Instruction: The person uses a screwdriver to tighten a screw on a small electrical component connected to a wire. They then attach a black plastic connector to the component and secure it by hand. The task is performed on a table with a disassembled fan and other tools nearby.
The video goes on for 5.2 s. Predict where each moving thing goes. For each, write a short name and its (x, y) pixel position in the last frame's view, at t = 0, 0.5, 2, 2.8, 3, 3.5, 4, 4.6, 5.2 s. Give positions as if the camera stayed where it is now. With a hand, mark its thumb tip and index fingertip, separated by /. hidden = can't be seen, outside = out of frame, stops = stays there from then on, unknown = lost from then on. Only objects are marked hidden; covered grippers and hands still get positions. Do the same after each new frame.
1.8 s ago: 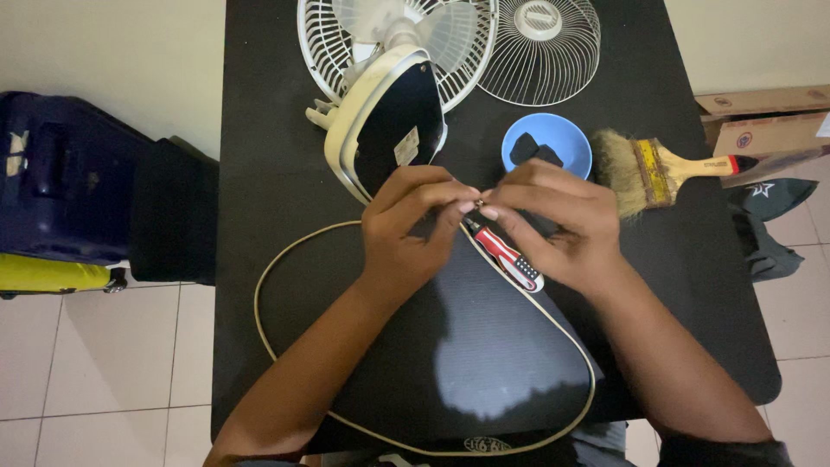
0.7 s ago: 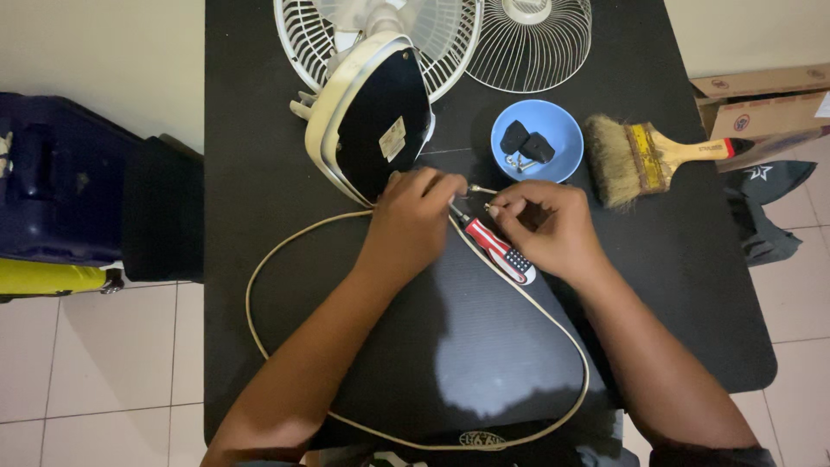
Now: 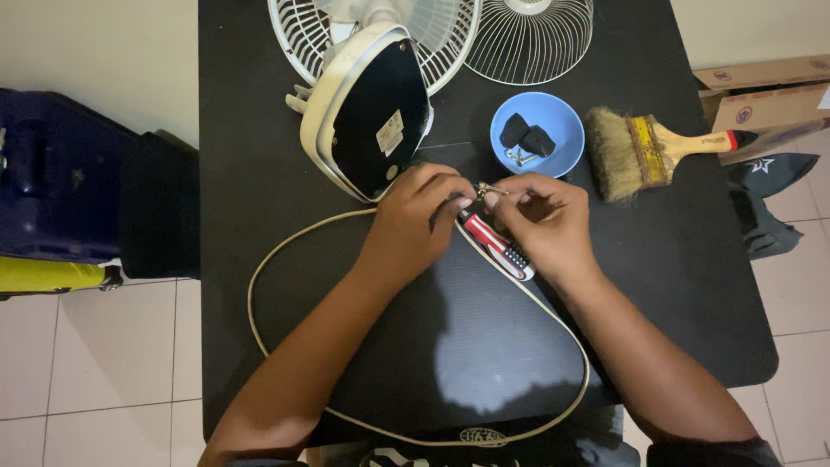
right hand: (492, 199)/(492, 192) (487, 203)/(485, 196) (481, 210)/(481, 197) (487, 204)/(484, 193) (485, 204)/(485, 193) (482, 207)/(483, 201) (485, 205)/(484, 190) (567, 144)/(567, 139) (535, 165)/(526, 152)

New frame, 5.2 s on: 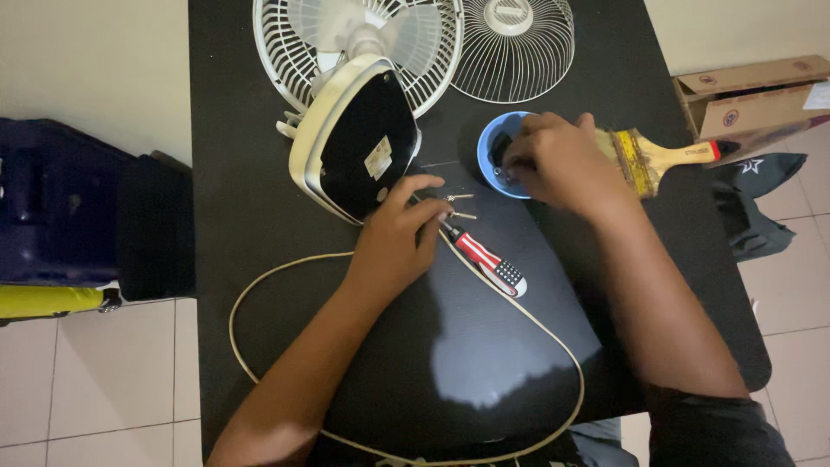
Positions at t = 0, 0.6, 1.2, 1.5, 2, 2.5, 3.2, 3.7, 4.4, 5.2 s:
metal plug pins on wire ends: (458, 205) (451, 200) (449, 200) (441, 194) (435, 191) (435, 190) (439, 192) stops
left hand: (443, 217)/(447, 209) (437, 214)/(440, 205) (436, 212)/(438, 204) (434, 206)/(433, 198) (433, 205)/(430, 198) (429, 205)/(428, 196) (429, 198)/(426, 192) (428, 197)/(427, 191) (430, 196)/(426, 190) (434, 204)/(433, 190)
right hand: (520, 179)/(512, 167) (517, 181)/(513, 176) (500, 186)/(502, 174) (457, 212)/(456, 203) (447, 208)/(449, 197) (446, 207)/(447, 199) (443, 201)/(443, 184) (448, 200)/(448, 191) (446, 199)/(447, 191) (462, 195)/(457, 180)

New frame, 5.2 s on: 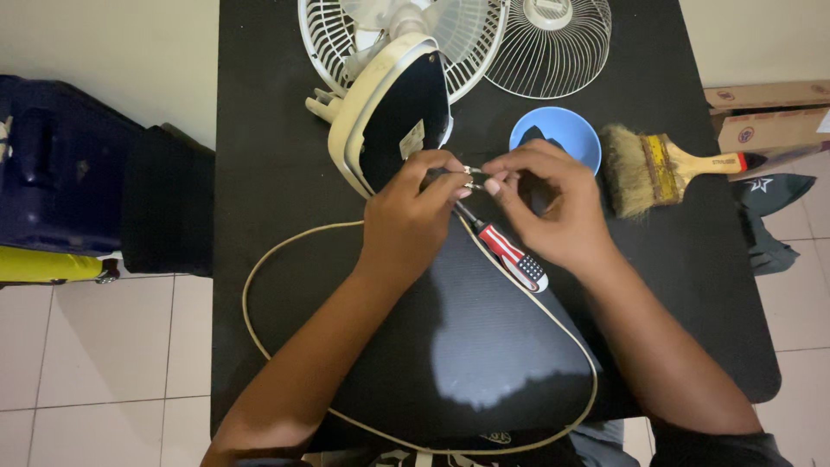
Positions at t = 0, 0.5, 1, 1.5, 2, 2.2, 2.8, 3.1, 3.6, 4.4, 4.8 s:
flag-patterned screwdriver: (497, 243) (497, 243) (497, 243) (513, 225) (632, 143) (643, 153) (620, 156) (619, 155) (614, 156) (599, 155) (590, 159)
metal plug pins on wire ends: (472, 178) (484, 185) (486, 186) (488, 187) (487, 183) (486, 184) (493, 196) (498, 201) (502, 211) (500, 203) (484, 185)
left hand: (462, 192)/(463, 177) (464, 195)/(474, 185) (466, 188)/(470, 180) (473, 194)/(475, 187) (472, 189)/(471, 188) (470, 188)/(470, 186) (479, 200)/(477, 198) (483, 206)/(481, 205) (488, 215)/(490, 212) (486, 214)/(485, 213) (473, 195)/(476, 185)
right hand: (492, 184)/(489, 168) (495, 201)/(495, 188) (518, 197)/(528, 193) (513, 247)/(513, 226) (657, 152)/(679, 119) (702, 133)/(702, 107) (680, 124)/(698, 100) (677, 125)/(689, 98) (673, 118)/(678, 89) (653, 121)/(644, 109) (638, 128)/(638, 121)

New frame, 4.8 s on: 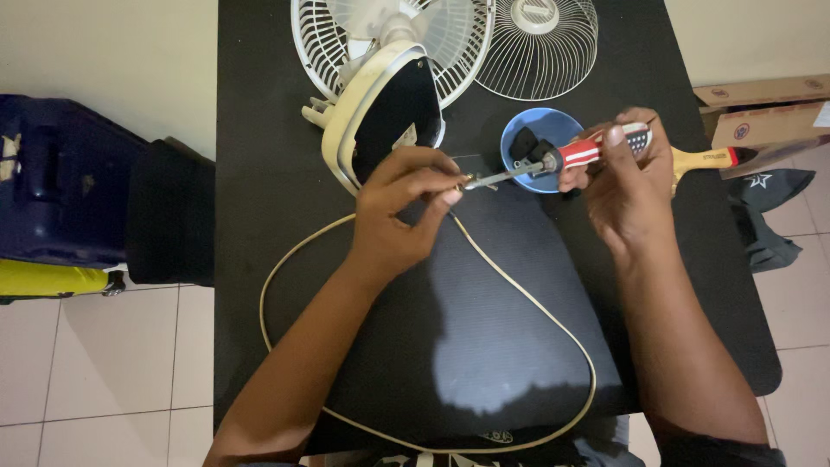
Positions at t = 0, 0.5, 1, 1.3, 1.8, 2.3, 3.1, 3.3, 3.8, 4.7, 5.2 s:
flag-patterned screwdriver: (571, 156) (572, 160) (571, 157) (570, 155) (559, 158) (550, 160) (557, 161) (557, 164) (555, 164) stops
metal plug pins on wire ends: (469, 183) (457, 165) (448, 158) (445, 156) (442, 160) (444, 161) (451, 163) (451, 164) (452, 166) (455, 171) (464, 177)
cream power cord: (326, 410) (322, 410) (321, 409) (320, 409) (316, 415) (315, 415) (314, 414) (314, 415) (312, 415) (311, 419) (308, 421)
left hand: (459, 194)/(461, 184) (444, 171)/(445, 160) (435, 161)/(439, 152) (432, 161)/(436, 151) (430, 164)/(433, 152) (431, 161)/(433, 151) (438, 166)/(432, 154) (435, 165)/(432, 154) (437, 166)/(434, 157) (439, 171)/(435, 157) (443, 173)/(444, 160)
right hand: (616, 125)/(617, 119) (622, 133)/(630, 134) (627, 136)/(634, 138) (628, 138)/(638, 140) (608, 140)/(611, 141) (595, 150)/(585, 146) (604, 152)/(594, 153) (611, 138)/(586, 156) (598, 155)/(582, 158) (579, 175)/(588, 148) (582, 168)/(579, 150)

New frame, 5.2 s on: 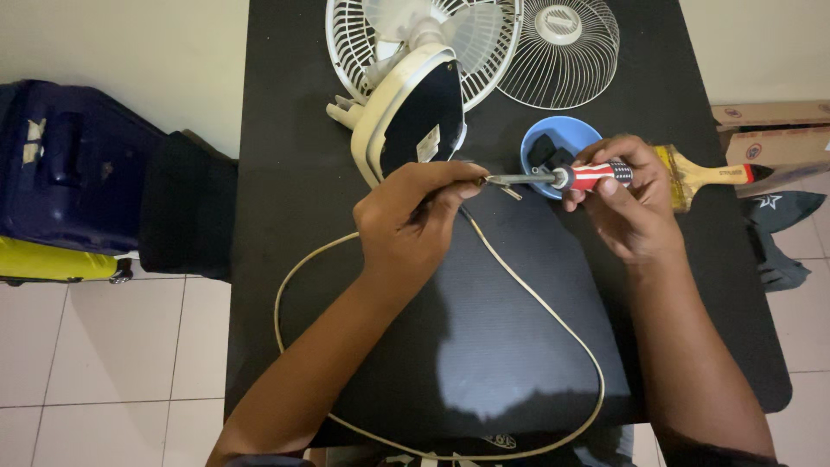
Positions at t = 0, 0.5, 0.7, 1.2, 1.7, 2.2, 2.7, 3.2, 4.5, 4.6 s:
flag-patterned screwdriver: (573, 178) (575, 180) (575, 179) (577, 174) (584, 179) (577, 183) (567, 185) (555, 186) (562, 180) (562, 180)
metal plug pins on wire ends: (492, 183) (490, 184) (488, 183) (471, 169) (474, 179) (463, 177) (456, 170) stops
left hand: (470, 178)/(473, 165) (472, 180)/(471, 164) (468, 178)/(469, 164) (454, 172)/(453, 159) (458, 176)/(453, 171) (453, 175)/(445, 178) (444, 171)/(439, 174) (439, 171)/(431, 167) (435, 164)/(437, 157) (438, 166)/(437, 160)
right hand: (603, 180)/(600, 162) (608, 180)/(600, 166) (610, 179)/(603, 167) (619, 177)/(609, 165) (626, 177)/(612, 173) (599, 194)/(617, 177) (603, 182)/(596, 175) (606, 185)/(580, 177) (601, 198)/(610, 167) (596, 193)/(609, 171)

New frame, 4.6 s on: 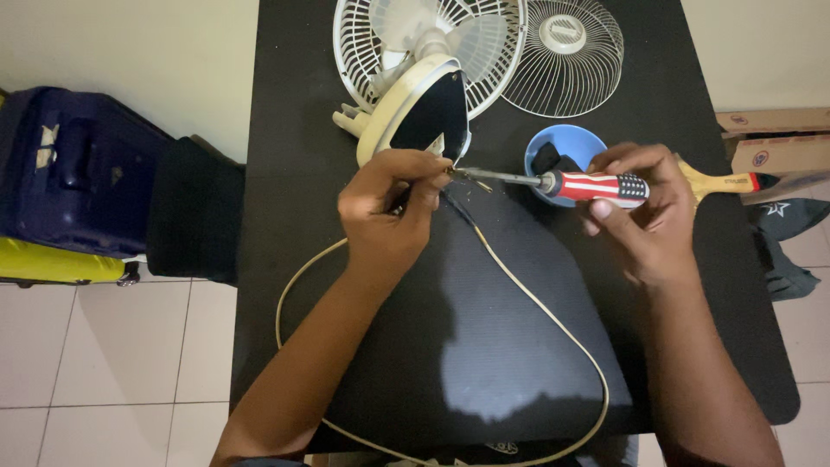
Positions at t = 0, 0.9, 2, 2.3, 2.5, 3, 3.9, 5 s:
cream power cord: (324, 422) (325, 424) (322, 436) (324, 438) (325, 442) (323, 446) (325, 444) (320, 438)
left hand: (441, 171)/(440, 165) (451, 171)/(445, 169) (444, 174)/(437, 173) (442, 175)/(436, 176) (446, 178)/(440, 176) (451, 180)/(445, 180) (448, 178)/(441, 174) (460, 188)/(457, 174)
right hand: (599, 199)/(612, 177) (603, 187)/(608, 181) (586, 191)/(592, 173) (585, 205)/(598, 177) (590, 189)/(597, 175) (591, 184)/(593, 171) (584, 201)/(603, 172) (614, 199)/(620, 176)

